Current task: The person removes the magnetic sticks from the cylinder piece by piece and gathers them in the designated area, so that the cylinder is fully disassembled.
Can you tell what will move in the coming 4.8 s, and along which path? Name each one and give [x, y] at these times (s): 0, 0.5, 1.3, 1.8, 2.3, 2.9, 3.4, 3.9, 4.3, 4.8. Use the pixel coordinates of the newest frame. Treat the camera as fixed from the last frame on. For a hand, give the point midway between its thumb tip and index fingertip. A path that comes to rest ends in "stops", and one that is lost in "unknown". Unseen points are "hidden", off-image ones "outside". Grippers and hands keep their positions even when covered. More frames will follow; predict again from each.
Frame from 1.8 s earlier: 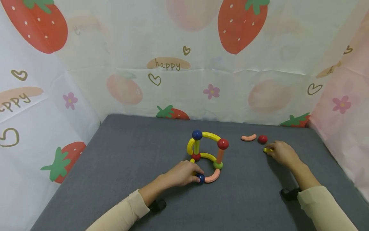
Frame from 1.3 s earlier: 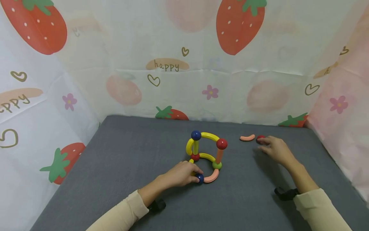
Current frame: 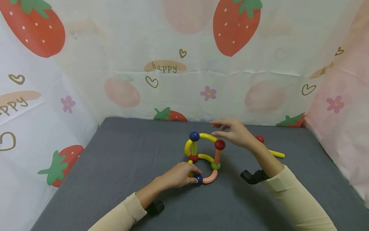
curved yellow magnetic stick: [187, 147] [187, 147] [188, 146] [188, 147] [183, 150] [171, 145] [160, 142] [142, 143] [130, 145] [127, 148]
left hand: [197, 173] [180, 158] [188, 142] [187, 142] [183, 144] [171, 139] [161, 135] [145, 136] [134, 139] [132, 142]
right hand: [207, 129] [197, 131] [189, 135] stops

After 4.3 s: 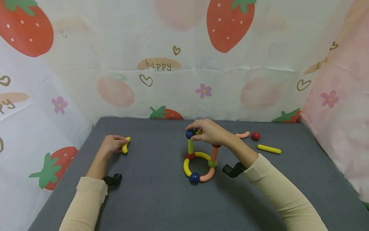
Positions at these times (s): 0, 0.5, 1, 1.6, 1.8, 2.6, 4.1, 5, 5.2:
curved yellow magnetic stick: [199, 133] [199, 133] [199, 133] [199, 133] [199, 133] [206, 136] [205, 137] hidden hidden
left hand: [130, 139] [127, 142] [129, 136] [168, 133] [179, 131] [191, 131] stops
right hand: [186, 134] [187, 133] [188, 133] [193, 132] [193, 131] [194, 133] [195, 131] [198, 132] [201, 131]

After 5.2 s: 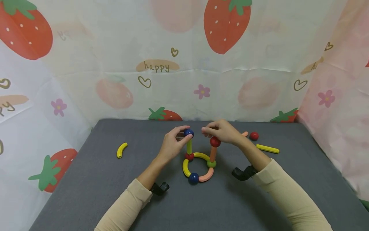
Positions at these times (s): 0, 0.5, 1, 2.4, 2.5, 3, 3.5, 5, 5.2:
curved yellow magnetic stick: hidden hidden hidden [208, 147] [208, 147] [208, 146] [207, 150] [205, 157] [201, 158]
left hand: [189, 130] [189, 130] [188, 131] [200, 150] [201, 149] [204, 142] [205, 144] [202, 151] [199, 152]
right hand: [199, 132] [207, 136] [207, 140] stops

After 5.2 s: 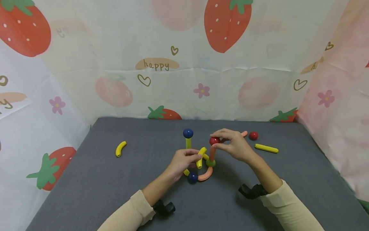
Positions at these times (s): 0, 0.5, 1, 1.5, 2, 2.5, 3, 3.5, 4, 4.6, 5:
curved yellow magnetic stick: [200, 157] [186, 162] [159, 150] [136, 144] [130, 146] [130, 148] stops
left hand: [198, 151] [186, 156] [161, 145] [139, 140] [132, 143] [132, 145] [139, 139] [167, 153] [197, 154] [208, 147] [211, 146]

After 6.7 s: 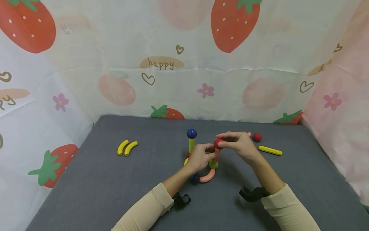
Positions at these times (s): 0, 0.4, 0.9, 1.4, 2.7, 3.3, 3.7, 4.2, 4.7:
red magnetic ball: [219, 143] [219, 142] [219, 141] [226, 133] [263, 129] [268, 138] stops
right hand: [213, 138] [213, 138] [215, 135] [221, 130] [253, 126] [258, 135] [258, 136] [260, 135] [263, 133]

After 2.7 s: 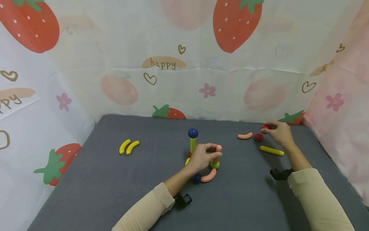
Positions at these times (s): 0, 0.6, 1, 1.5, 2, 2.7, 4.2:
red magnetic ball: [265, 129] [270, 139] stops
left hand: [217, 148] [216, 148] [216, 148] [217, 149] [216, 149] [216, 149] [188, 140]
right hand: [254, 126] [260, 135] [260, 136] [261, 135] [265, 133] [261, 124] [204, 127]

